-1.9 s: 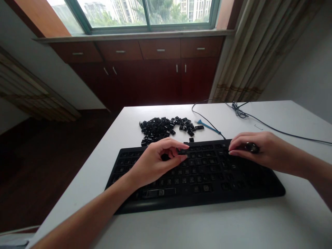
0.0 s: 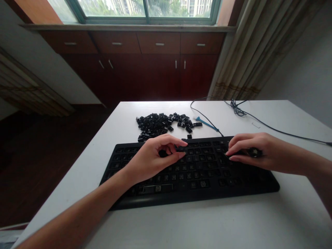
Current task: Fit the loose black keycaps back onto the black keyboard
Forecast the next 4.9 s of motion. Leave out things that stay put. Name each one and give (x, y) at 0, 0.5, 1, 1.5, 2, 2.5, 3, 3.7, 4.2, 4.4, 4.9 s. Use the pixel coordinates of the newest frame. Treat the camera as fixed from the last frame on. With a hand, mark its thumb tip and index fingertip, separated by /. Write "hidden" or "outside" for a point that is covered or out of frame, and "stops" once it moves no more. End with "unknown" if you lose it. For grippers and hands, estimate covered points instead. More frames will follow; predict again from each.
black-handled screwdriver: (253, 152) (254, 153) (254, 152) (253, 152) (255, 152) (254, 152) (264, 128) (285, 130) (281, 133) (259, 139) (216, 172)
black keycap: (182, 149) (182, 149) (182, 149) (182, 150) (182, 149) (182, 150) (182, 150) (182, 150) (182, 151) (181, 151) (187, 158)
left hand: (184, 155)/(188, 146) (184, 155)/(187, 147) (183, 155)/(187, 147) (184, 156)/(188, 147) (183, 156)/(188, 148) (183, 156)/(188, 148) (184, 156)/(187, 147) (184, 156)/(188, 148) (184, 158)/(189, 149) (184, 157)/(189, 148) (189, 169)/(188, 155)
right hand: (236, 162)/(229, 160) (237, 161)/(230, 160) (235, 161)/(232, 161) (236, 162)/(234, 161) (237, 161)/(229, 158) (237, 161)/(229, 158) (238, 126)/(243, 138) (253, 117)/(278, 148) (239, 124)/(259, 151) (230, 131)/(248, 155) (205, 166)/(189, 158)

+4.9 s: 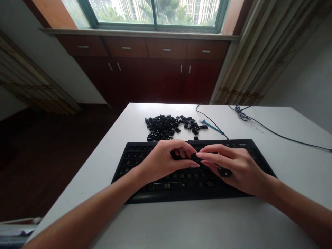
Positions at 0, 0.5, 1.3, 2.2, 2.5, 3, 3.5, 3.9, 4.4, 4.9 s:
black-handled screwdriver: (224, 171) (229, 175) (256, 157) (254, 156) (256, 152) (256, 154) (255, 151) (255, 152) (271, 126) (270, 130)
black keycap: (196, 158) (199, 164) (230, 150) hidden hidden hidden hidden hidden hidden hidden
left hand: (198, 167)/(196, 155) (201, 180)/(198, 164) (198, 169)/(197, 166) stops
right hand: (212, 166)/(197, 157) (219, 169)/(205, 167) (242, 159)/(234, 156) (240, 159)/(231, 156) (242, 155)/(233, 152) (241, 157)/(232, 154) (240, 156)/(231, 153) (239, 156)/(232, 154) (260, 111)/(282, 134) (242, 119)/(255, 142)

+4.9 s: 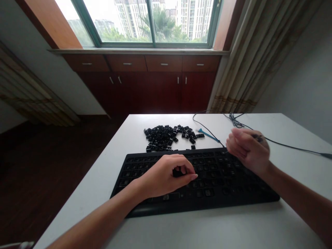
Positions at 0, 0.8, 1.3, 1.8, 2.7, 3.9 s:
black-handled screwdriver: (257, 139) (220, 158) (219, 157) (220, 157) (195, 140) (207, 125)
black keycap: hidden hidden hidden hidden (186, 140) (186, 126)
black keycap: hidden hidden hidden hidden (179, 138) (181, 120)
left hand: (196, 178)/(194, 176) (183, 158)/(185, 152) (183, 136)/(187, 131) (186, 140)/(187, 138) (185, 142)/(185, 141) (181, 115)/(186, 117)
right hand: (232, 129)/(246, 149) (211, 154)/(219, 160) (211, 154)/(218, 159) (210, 154)/(219, 160) (190, 142)/(188, 140) (191, 127)/(194, 115)

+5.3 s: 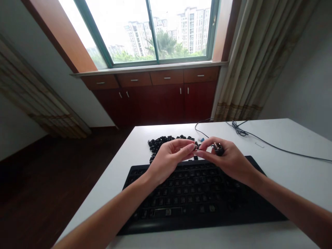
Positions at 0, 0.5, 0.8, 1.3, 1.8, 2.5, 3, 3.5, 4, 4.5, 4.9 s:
black-handled screwdriver: (218, 149) (228, 169) (226, 171) (227, 181) (230, 179) (226, 196) (221, 202) (220, 204) (228, 167) (223, 176) (210, 180)
black keycap: (198, 148) (208, 167) (208, 168) (205, 177) (207, 172) (205, 186) hidden hidden hidden hidden hidden
black keycap: (195, 147) (193, 168) (193, 169) (196, 175) (188, 165) (185, 163) (185, 164) (185, 164) (183, 163) stops
left hand: (194, 147)/(196, 144) (191, 168)/(195, 165) (195, 175)/(197, 167) (197, 177)/(202, 172) (191, 172)/(191, 163) (187, 169)/(189, 160) stops
right hand: (199, 155)/(201, 152) (212, 172)/(207, 166) (213, 174)/(208, 167) (210, 183)/(209, 177) (213, 180)/(208, 170) (215, 192)/(208, 189) (210, 195)/(203, 194) (208, 198)/(206, 196) (202, 157)/(225, 190) (195, 165)/(214, 194) (191, 171)/(211, 196)

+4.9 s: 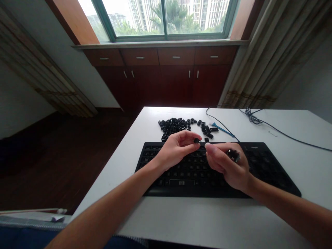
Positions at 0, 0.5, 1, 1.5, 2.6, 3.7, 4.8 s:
black-handled screwdriver: (232, 155) (238, 175) (233, 181) (240, 168) (230, 150) (308, 171) (306, 193)
black keycap: (197, 140) (197, 141) (197, 141) (197, 141) (198, 142) (268, 153) hidden
left hand: (203, 146)/(202, 139) (203, 147)/(202, 140) (203, 146)/(202, 140) (203, 147)/(202, 140) (203, 148)/(201, 140) (208, 165)/(215, 161) (209, 166)/(216, 165)
right hand: (213, 145)/(229, 169) (223, 173)/(212, 166) (227, 171)/(213, 169) (220, 165)/(228, 170) (214, 146)/(214, 144) (276, 164)/(272, 152) (284, 181)/(282, 177)

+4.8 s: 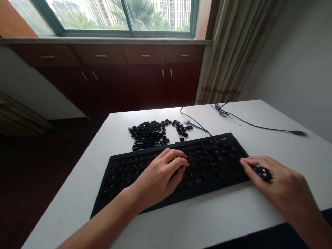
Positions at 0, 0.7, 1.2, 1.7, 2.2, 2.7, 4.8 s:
black-handled screwdriver: (262, 172) (258, 170) (319, 141) (274, 163) (270, 162) (265, 162) (228, 138)
left hand: (183, 169)/(190, 167) (183, 169)/(191, 167) (183, 168)/(190, 167) (184, 169)/(190, 167) (183, 169)/(191, 167) (184, 169)/(191, 167) (144, 139)/(151, 137)
right hand: (246, 166)/(245, 162) (242, 164)/(246, 163) (286, 122)/(305, 152) (254, 166)/(244, 158) (252, 165)/(241, 159) (249, 166)/(240, 164) (214, 139)/(223, 144)

